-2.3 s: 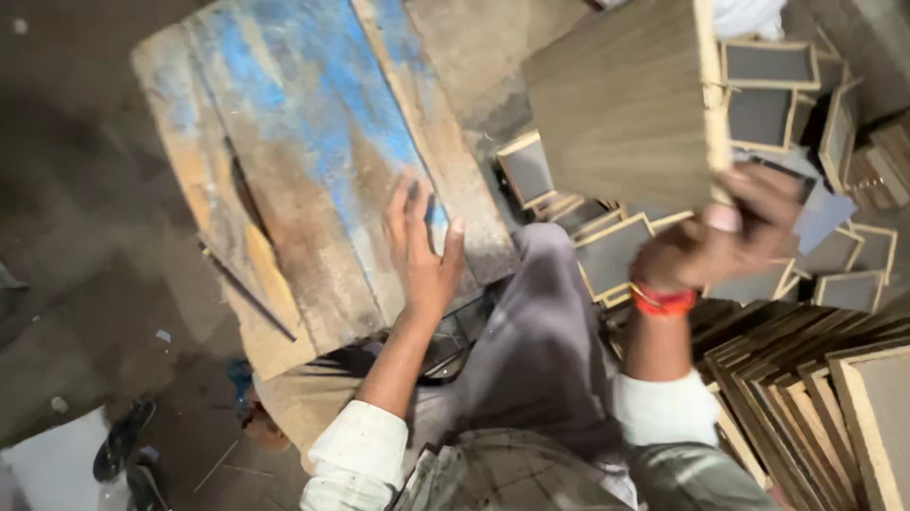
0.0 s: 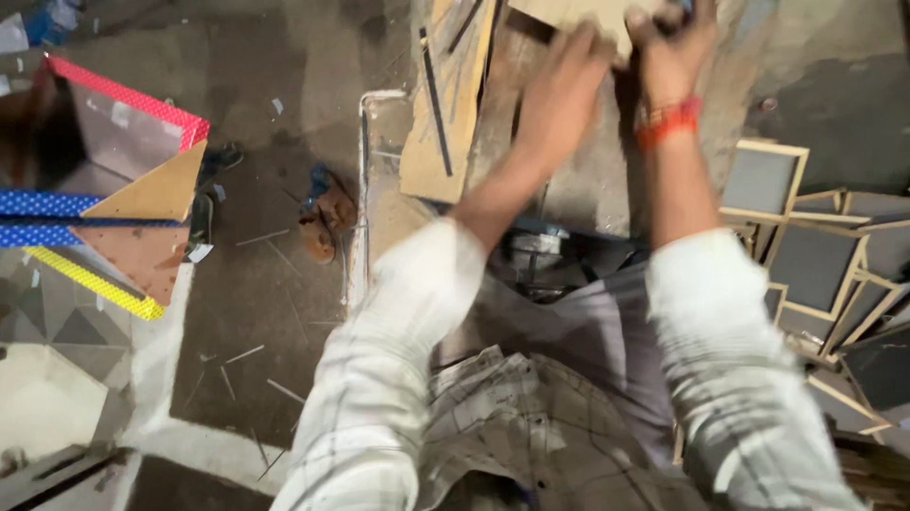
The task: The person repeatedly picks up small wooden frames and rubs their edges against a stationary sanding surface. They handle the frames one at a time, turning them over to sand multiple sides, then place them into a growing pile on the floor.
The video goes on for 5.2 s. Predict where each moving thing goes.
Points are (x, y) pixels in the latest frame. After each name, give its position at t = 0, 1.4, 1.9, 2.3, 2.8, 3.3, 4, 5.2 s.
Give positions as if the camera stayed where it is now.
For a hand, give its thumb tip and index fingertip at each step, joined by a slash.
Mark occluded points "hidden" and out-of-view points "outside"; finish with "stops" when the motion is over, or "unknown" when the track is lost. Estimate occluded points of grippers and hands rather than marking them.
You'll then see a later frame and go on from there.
small wooden frame with light wood-grain backing: (583, 17) (574, 104) (578, 70) (595, 36) (767, 111) (782, 277) (878, 385) (878, 385)
left hand: (593, 75)/(611, 35) (532, 178)/(555, 151) (550, 117)/(573, 83) (582, 56)/(598, 15) (650, 110)/(647, 90) (676, 214)/(680, 201) (700, 214)/(707, 201) (579, 202)/(582, 170)
right hand: outside (624, 149)/(654, 98) (634, 75)/(672, 33) (655, 16)/outside (800, 204)/(876, 190) (861, 285)/(847, 282) (688, 202)/(692, 184) unknown

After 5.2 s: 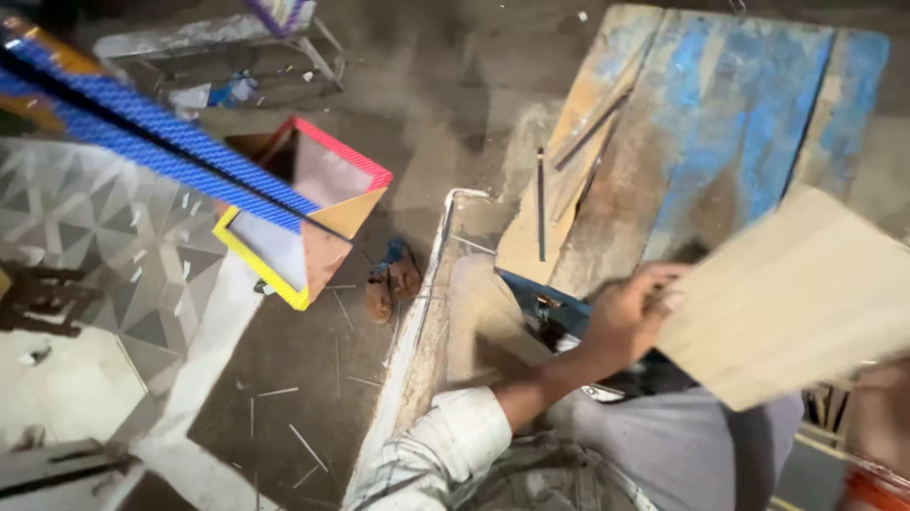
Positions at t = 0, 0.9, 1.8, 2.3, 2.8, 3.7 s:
small wooden frame with light wood-grain backing: (789, 298) (640, 251) (633, 241) (642, 209) (650, 227) (665, 262)
left hand: (674, 298)/(678, 272) (612, 326)/(632, 306) (601, 314)/(629, 296) (632, 245)/(646, 235) unknown

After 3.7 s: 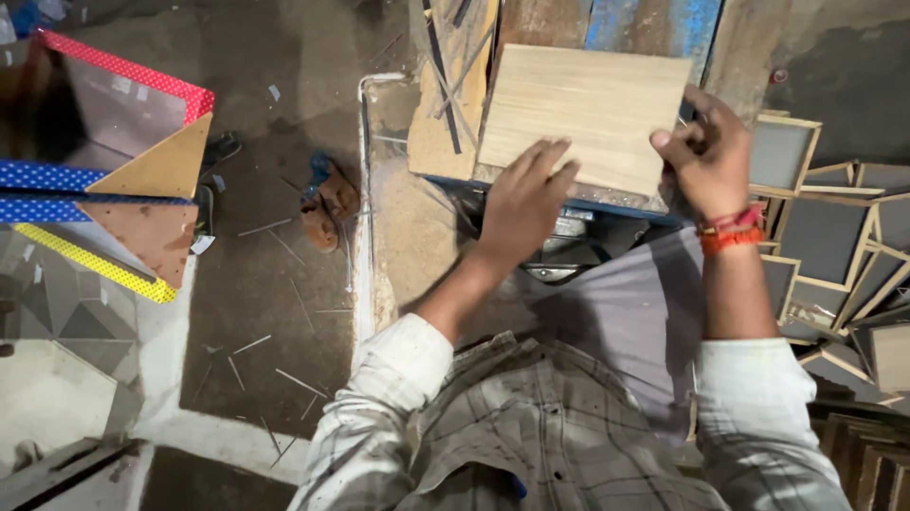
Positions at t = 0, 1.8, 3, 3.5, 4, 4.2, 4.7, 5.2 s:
small wooden frame with light wood-grain backing: (586, 118) (650, 41) (682, 94) (604, 8) outside (733, 11) (872, 99) outside
left hand: (564, 191)/(572, 165) (659, 131)/(656, 110) (668, 221)/(670, 154) (660, 136)/(630, 43) (666, 117)/(658, 38) (687, 138)/(681, 106) (822, 206)/(819, 169) (747, 189)/(759, 170)
right hand: (659, 139)/(684, 93) (756, 26)/outside (745, 122)/(790, 71) outside outside (795, 46)/outside (746, 221)/(838, 186) outside

